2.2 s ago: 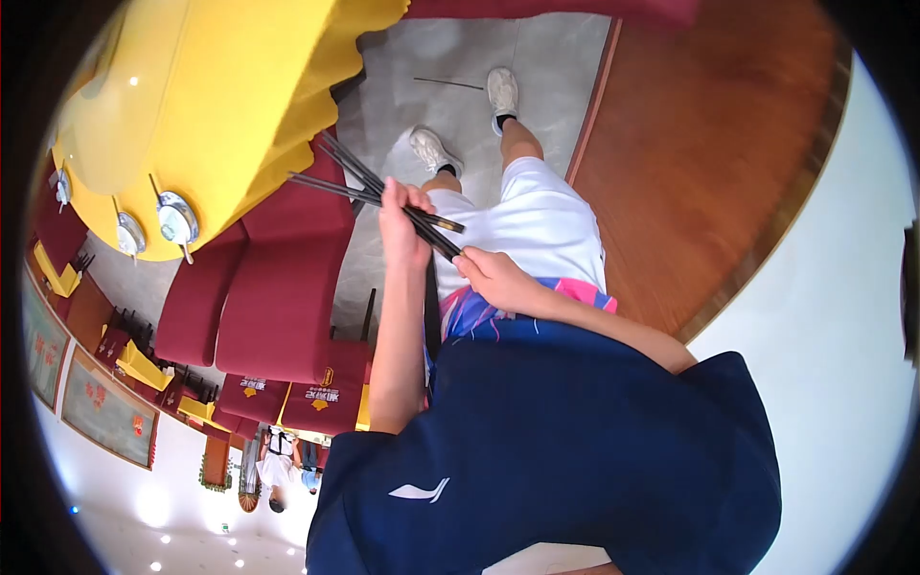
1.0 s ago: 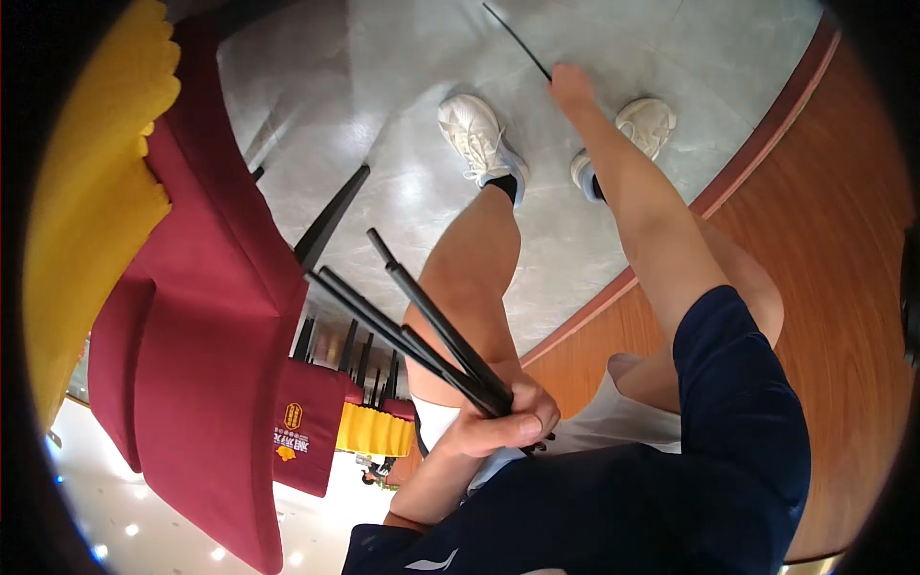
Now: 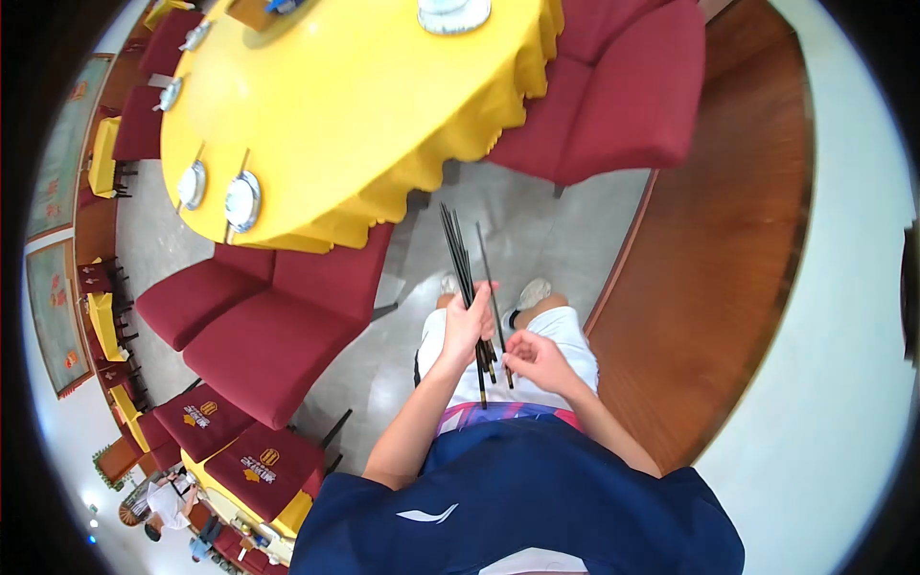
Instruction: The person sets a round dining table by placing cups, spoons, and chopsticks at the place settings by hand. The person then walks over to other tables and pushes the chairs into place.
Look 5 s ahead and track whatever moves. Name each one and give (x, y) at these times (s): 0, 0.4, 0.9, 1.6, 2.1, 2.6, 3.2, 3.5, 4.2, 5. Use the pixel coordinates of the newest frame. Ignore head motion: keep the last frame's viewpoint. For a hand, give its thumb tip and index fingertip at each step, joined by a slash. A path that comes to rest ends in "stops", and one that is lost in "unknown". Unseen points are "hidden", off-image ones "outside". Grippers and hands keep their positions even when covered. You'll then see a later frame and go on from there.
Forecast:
bundle of black chopsticks: (469, 295) (439, 263) (350, 154) (299, 68) (346, 26) (380, 27) (387, 33) (386, 31) (371, 66) (311, 398)
single black chopstick: (494, 305) (480, 322) hidden hidden hidden hidden hidden hidden hidden hidden
pair of black chopsticks: hidden hidden hidden (353, 71) (413, 27) (427, 35) (437, 27) (442, 26) stops
left hand: (482, 283)/(490, 292) (445, 251)/(461, 276) (356, 152)/(374, 168) (307, 50)/(320, 56) (360, 15)/(365, 21) (399, 20)/(397, 23) (401, 23)/(400, 27) (399, 20)/(399, 24) (372, 61)/(383, 65) (322, 393)/(342, 399)
right hand: (504, 357)/(507, 351) (485, 348)/(489, 334) (365, 225)/(384, 219) (388, 90)/(394, 99) (464, 42)/(465, 49) (468, 39)/(468, 46) (491, 23)/(488, 26) (491, 22)/(490, 25) (490, 44)/(491, 43) (256, 355)/(258, 349)

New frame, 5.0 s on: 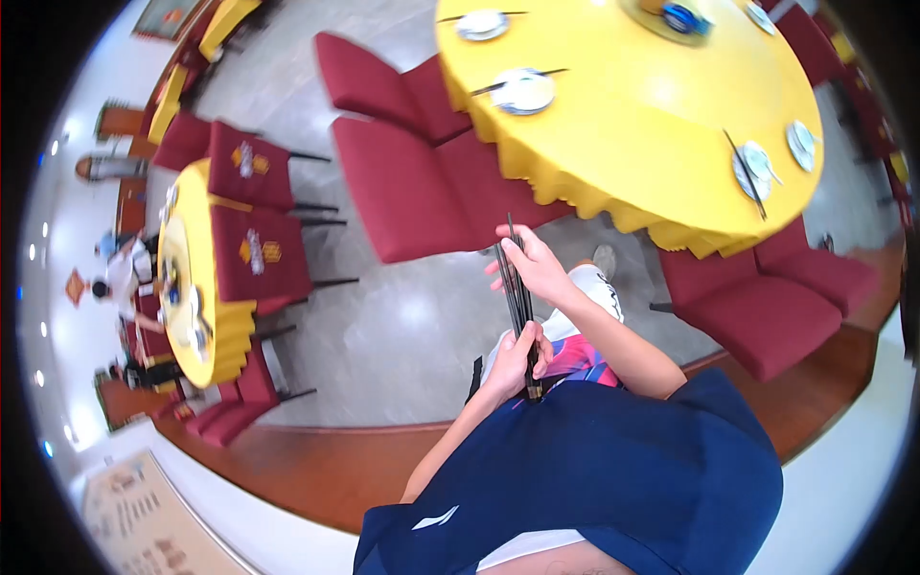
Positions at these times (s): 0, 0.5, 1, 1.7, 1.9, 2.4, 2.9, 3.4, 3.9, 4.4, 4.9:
bundle of black chopsticks: (520, 313) (342, 279) (260, 237) (248, 92) (250, 67) outside outside outside outside outside hidden
left hand: (534, 319)/(542, 337) (357, 288)/(367, 301) (266, 242)/(273, 242) (248, 96)/(257, 97) (250, 71)/(258, 71) outside/(279, 0) outside outside outside outside unknown
right hand: (511, 239)/(503, 231) (319, 221)/(320, 222) (257, 194)/(259, 196) (250, 79)/(251, 85) (251, 58)/(253, 62) outside outside outside outside outside unknown

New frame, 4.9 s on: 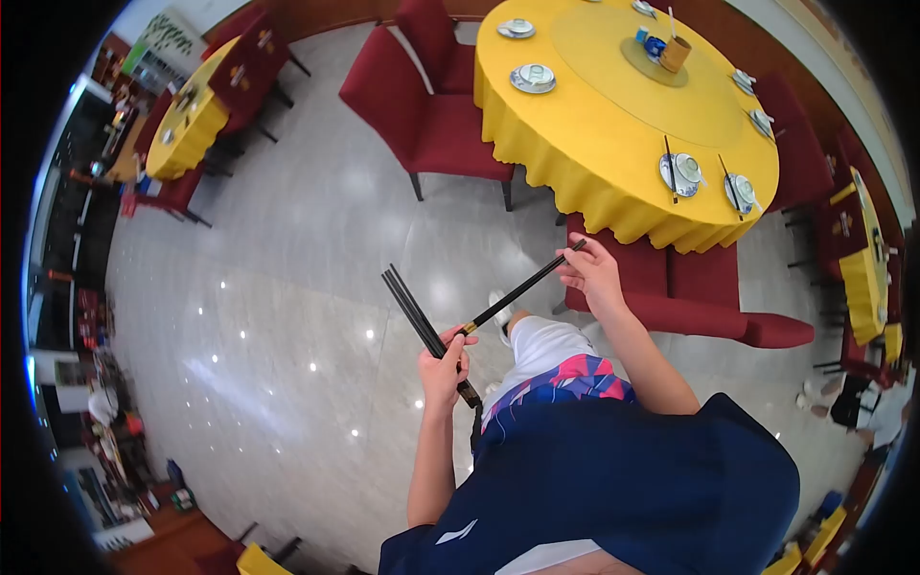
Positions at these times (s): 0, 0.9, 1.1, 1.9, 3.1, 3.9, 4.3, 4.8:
bundle of black chopsticks: (431, 338) (457, 54) (481, 46) (480, 62) (310, 65) (310, 17) outside outside
pair of black chopsticks: (520, 289) (517, 54) (533, 47) (531, 69) stops
pair of black chopsticks: hidden hidden hidden hidden hidden (313, 7) outside outside
left hand: (460, 336)/(462, 328) (473, 54)/(477, 57) (493, 46)/(496, 49) (489, 57)/(491, 65) (312, 63)/(313, 74) (308, 17)/(311, 23) outside outside
right hand: (569, 251)/(569, 239) (563, 53)/(563, 57) (572, 49)/(572, 53) (576, 76)/(573, 83) (334, 40)/(335, 42) outside outside outside

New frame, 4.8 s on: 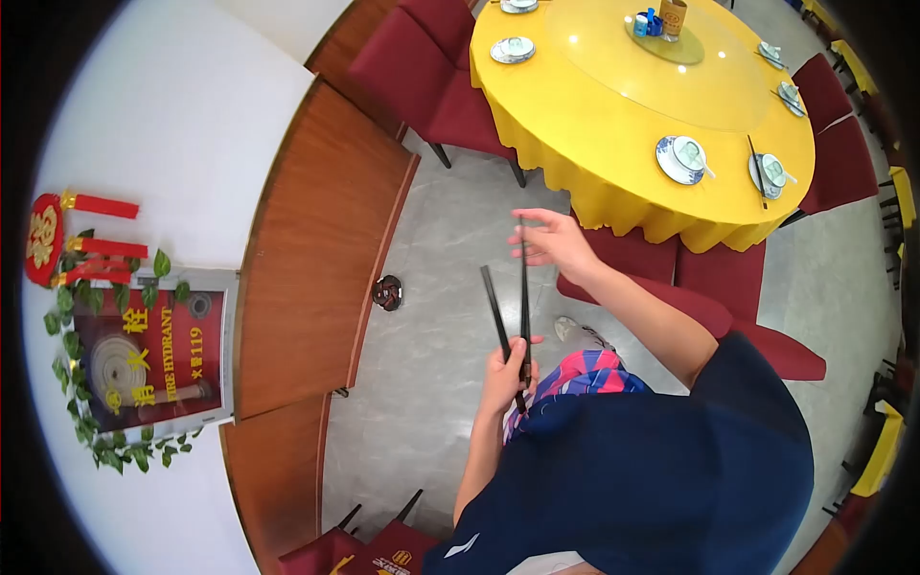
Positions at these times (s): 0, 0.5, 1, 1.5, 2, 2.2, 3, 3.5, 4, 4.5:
bundle of black chopsticks: (503, 338) (421, 233) (510, 133) (559, 72) (593, 70) (616, 78) (643, 115) (558, 98) (450, 53) (482, 31)
pair of black chopsticks: (525, 295) (456, 212) (538, 197) (537, 123) (567, 110) (612, 127) (668, 159) (678, 167) stops
left hand: (522, 339)/(539, 340) (428, 242)/(439, 259) (523, 152)/(535, 153) (564, 85)/(574, 85) (599, 85)/(604, 88) (630, 94)/(632, 96) (658, 122)/(653, 125) (555, 114)/(536, 111) (425, 55)/(432, 61) (456, 34)/(456, 37)
right hand: (525, 228)/(518, 217) (453, 191)/(454, 187) (545, 177)/(538, 184) (543, 103)/(538, 111) (551, 118)/(541, 124) (610, 152)/(601, 153) (687, 195)/(681, 198) (600, 96)/(598, 98) (499, 36)/(499, 41) (515, 16)/(522, 22)

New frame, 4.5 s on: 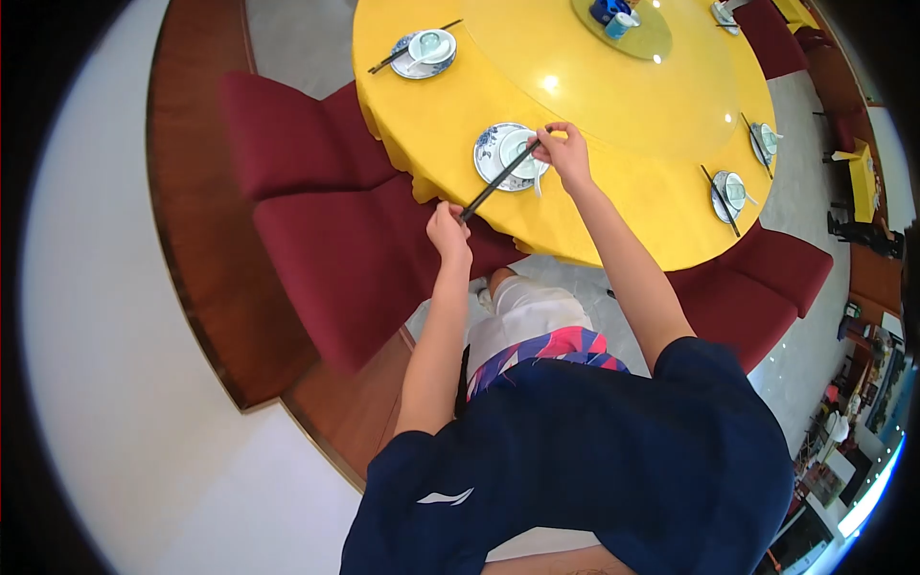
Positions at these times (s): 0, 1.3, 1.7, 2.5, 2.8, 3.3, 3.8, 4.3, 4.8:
bundle of black chopsticks: (499, 181) (501, 148) (501, 148) (501, 148) (501, 148) (501, 148) (501, 148) hidden hidden
left hand: (445, 202)/(457, 212) (457, 148)/(448, 163) (436, 229)/(423, 222) (733, 353)/(733, 353) (782, 386)/(785, 380) (819, 368)/(832, 344) (855, 275)/(851, 274) (846, 215)/(842, 214) (812, 198)/(810, 203)
right hand: (539, 128)/(545, 128) (579, 383)/(580, 393) (565, 430)/(562, 429) (665, 445)/(661, 437) (726, 445)/(722, 436) (818, 392)/(822, 387) (860, 305)/(859, 302) (863, 242)/(858, 238) (860, 156)/(860, 150)

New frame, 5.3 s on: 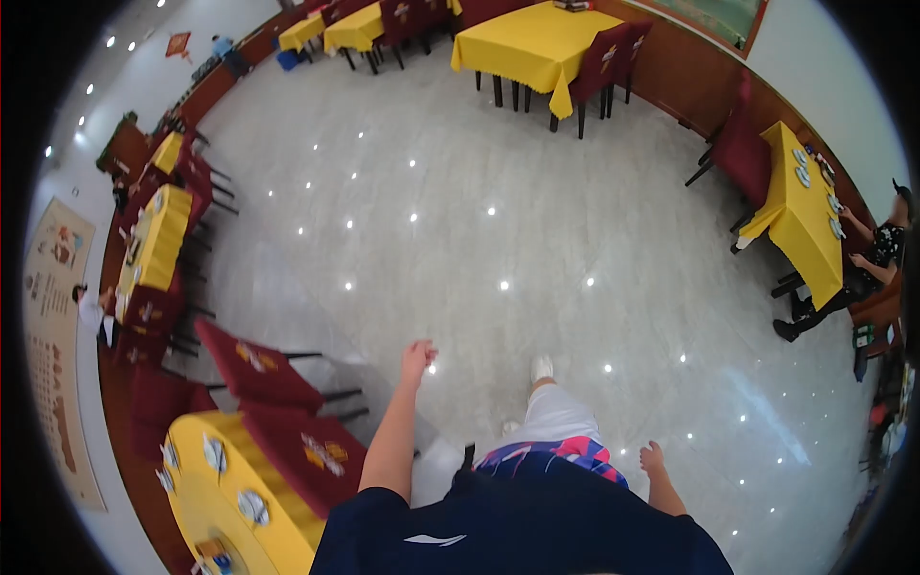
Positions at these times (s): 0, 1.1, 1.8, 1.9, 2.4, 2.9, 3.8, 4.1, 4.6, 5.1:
left hand: (426, 346)/(433, 348) (353, 160)/(356, 163) (366, 93)/(369, 96) (368, 87)/(371, 90) (385, 41)/(387, 45) (419, 11)/(420, 15) outside outside outside outside
right hand: (638, 451)/(647, 438) (482, 115)/(491, 112) (447, 46)/(449, 48) (443, 24)/(442, 26) outside outside outside outside outside outside

